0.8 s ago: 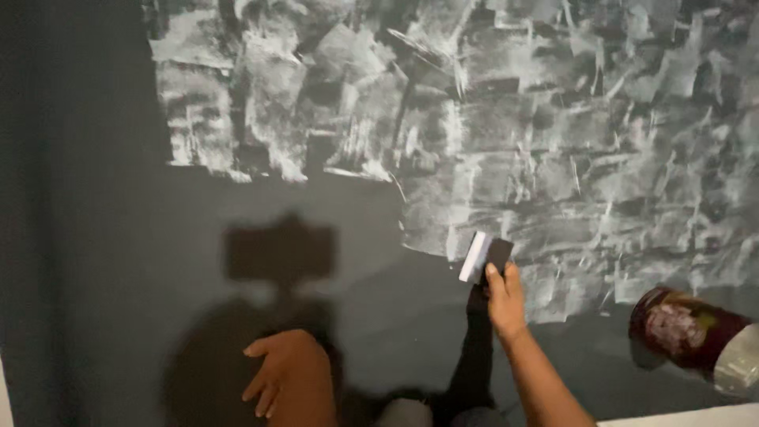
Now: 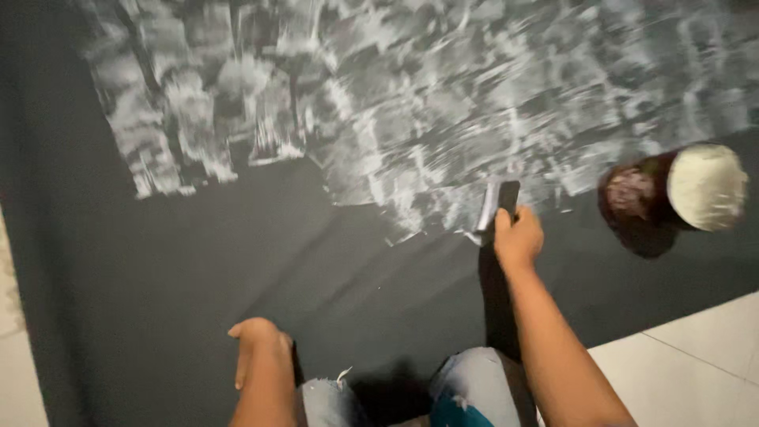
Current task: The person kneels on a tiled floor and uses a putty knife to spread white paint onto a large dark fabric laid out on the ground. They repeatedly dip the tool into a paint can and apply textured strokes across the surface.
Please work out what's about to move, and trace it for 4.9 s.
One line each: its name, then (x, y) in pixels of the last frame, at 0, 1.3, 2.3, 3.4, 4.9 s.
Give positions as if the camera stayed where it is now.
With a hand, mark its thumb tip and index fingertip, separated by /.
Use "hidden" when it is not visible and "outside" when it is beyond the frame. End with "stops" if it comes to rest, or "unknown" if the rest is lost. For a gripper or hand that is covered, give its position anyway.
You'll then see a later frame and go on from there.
black putty knife: (499, 205) (437, 286) (622, 185) (450, 245) (526, 210)
dark red paint can: (674, 191) (674, 191) (689, 186) (486, 224) (453, 240)
left hand: (232, 333)/(243, 376) (297, 371)/(276, 357) (307, 375)/(284, 369) (298, 374)/(279, 358) (131, 373)/outside
right hand: (494, 212)/(503, 214) (442, 293)/(439, 302) (631, 193)/(645, 186) (470, 246)/(471, 237) (523, 225)/(541, 215)

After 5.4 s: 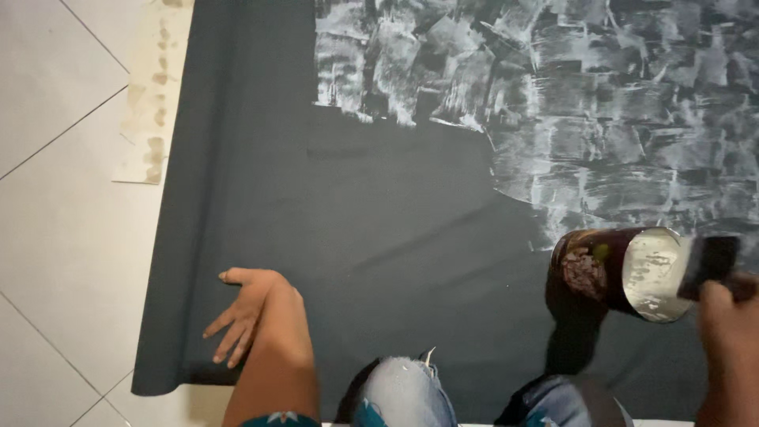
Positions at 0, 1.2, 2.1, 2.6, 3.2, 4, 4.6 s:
black putty knife: (708, 266) (501, 135) (687, 270) (641, 262) (371, 164) (342, 156) (343, 109)
right hand: (698, 281)/(704, 278) (501, 145)/(511, 143) (680, 287)/(701, 287) (645, 286)/(662, 290) (389, 174)/(399, 172) (359, 152)/(363, 145) (353, 134)/(350, 126)

